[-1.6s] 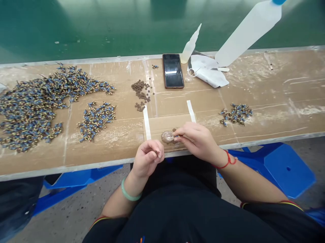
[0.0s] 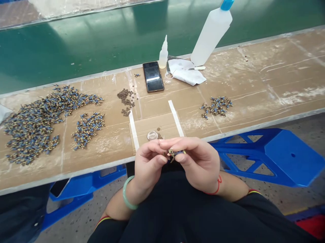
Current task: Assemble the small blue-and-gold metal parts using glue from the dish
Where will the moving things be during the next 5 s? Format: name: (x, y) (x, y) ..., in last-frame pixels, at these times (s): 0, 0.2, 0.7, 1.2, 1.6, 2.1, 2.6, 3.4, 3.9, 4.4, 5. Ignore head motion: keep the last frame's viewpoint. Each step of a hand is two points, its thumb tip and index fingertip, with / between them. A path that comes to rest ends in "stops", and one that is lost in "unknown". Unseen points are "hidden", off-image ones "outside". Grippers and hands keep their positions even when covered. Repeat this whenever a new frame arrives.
small blue-and-gold metal part: (174, 154) (178, 156) (180, 160) (184, 156) (187, 154) (189, 147) (199, 143) (199, 137) (194, 129) (200, 116) (203, 108)
tiny brown disc: (166, 155) (169, 158) (171, 161) (176, 155) (180, 151) (180, 146) hidden hidden hidden hidden hidden
left hand: (169, 158)/(164, 159) (169, 159)/(166, 161) (174, 164)/(168, 164) (171, 163)/(178, 155) (170, 160)/(186, 154) (168, 155)/(179, 144) (180, 161)/(182, 136) (187, 165)/(192, 130) (185, 165)/(184, 126) (119, 131)/(123, 126) (101, 129)/(102, 129)
right hand: (175, 157)/(167, 156) (171, 158)/(167, 158) (175, 162)/(169, 162) (180, 161)/(176, 154) (184, 160)/(181, 156) (188, 152)/(182, 145) (192, 147)/(195, 142) (198, 136)/(192, 135) (195, 128)/(185, 128) unknown

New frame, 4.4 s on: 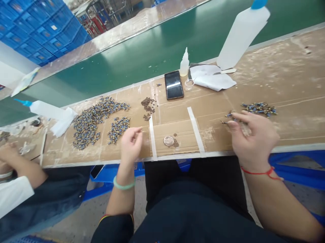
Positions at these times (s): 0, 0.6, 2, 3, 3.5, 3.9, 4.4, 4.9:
small blue-and-gold metal part: (221, 124) (231, 115) hidden hidden hidden hidden hidden hidden
small blue-and-gold metal part: hidden hidden (176, 147) (202, 136) (197, 128) (186, 128) (212, 139) (216, 136)
left hand: (141, 133)/(144, 129) (127, 129)/(128, 130) (169, 145)/(177, 149) (140, 116)/(141, 118) (230, 141)/(220, 134) unknown

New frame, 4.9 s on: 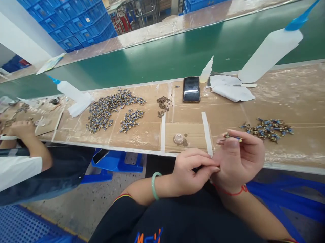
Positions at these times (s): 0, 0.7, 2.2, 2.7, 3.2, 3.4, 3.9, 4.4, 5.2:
small blue-and-gold metal part: (232, 138) (216, 139) (202, 134) (201, 136) (191, 142) (189, 142) (188, 142) (188, 142) (191, 141)
tiny brown disc: hidden hidden (165, 144) (156, 143) (165, 145) (166, 146) (166, 146) (167, 146) (164, 147)
left hand: (221, 170)/(220, 169) (224, 185)/(210, 173) (165, 146)/(166, 148) (159, 146)/(156, 147) (167, 146)/(164, 146) (168, 146)/(166, 147) (167, 146)/(165, 147) (167, 146)/(164, 146) (163, 148)/(160, 146)
right hand: (229, 136)/(230, 134) (215, 138)/(213, 137) (200, 133)/(197, 132) (197, 135)/(195, 135) (187, 142)/(184, 142) (187, 142)/(183, 142) (187, 143)/(182, 142) (187, 143)/(181, 142) (190, 141)/(186, 141)

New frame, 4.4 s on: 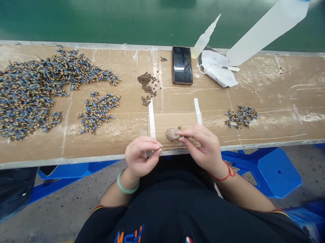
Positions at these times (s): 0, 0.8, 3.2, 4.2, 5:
small blue-and-gold metal part: (182, 136) (186, 136) (201, 175) (212, 160) (235, 166)
tiny brown disc: (161, 148) (159, 151) hidden (205, 160) hidden
left hand: (161, 147)/(159, 150) (158, 152)/(154, 150) unknown
right hand: (180, 137)/(175, 138) (184, 135)/(180, 137) (204, 181)/(189, 173) (222, 170)/(217, 163) (227, 163)/(228, 164)

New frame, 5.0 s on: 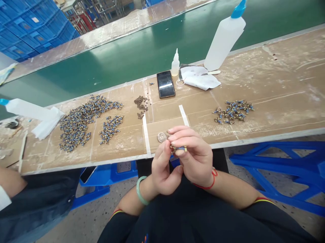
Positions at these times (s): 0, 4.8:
left hand: (179, 168)/(165, 143) (150, 136)/(150, 139)

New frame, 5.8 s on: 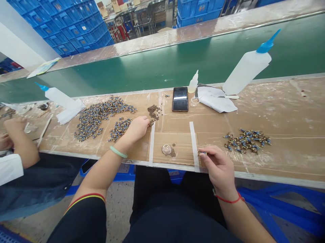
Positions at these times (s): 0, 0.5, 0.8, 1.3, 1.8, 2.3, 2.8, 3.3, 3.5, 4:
small blue-and-gold metal part: (203, 154) (204, 150) (194, 148) (188, 158) (199, 143) (184, 147) (188, 146) (175, 146) stops
tiny brown disc: hidden (146, 126) (150, 134) hidden hidden hidden (151, 153) (145, 154) (149, 154) (157, 156)
left hand: (148, 125)/(148, 129) (147, 126)/(144, 129) (151, 136)/(148, 136) (192, 175)/(188, 173) (203, 178)/(198, 173) (203, 190)/(188, 178) (147, 154)/(152, 157) (144, 153)/(148, 158) (148, 153)/(151, 156) (154, 156)/(158, 157)
right hand: (200, 153)/(198, 152) (201, 150)/(199, 150) (191, 147)/(189, 147) (185, 156)/(185, 154) (195, 144)/(200, 142) (185, 144)/(186, 144) (188, 146)/(186, 143) (172, 146)/(173, 147) (173, 146)/(174, 147) (176, 147)/(176, 147)

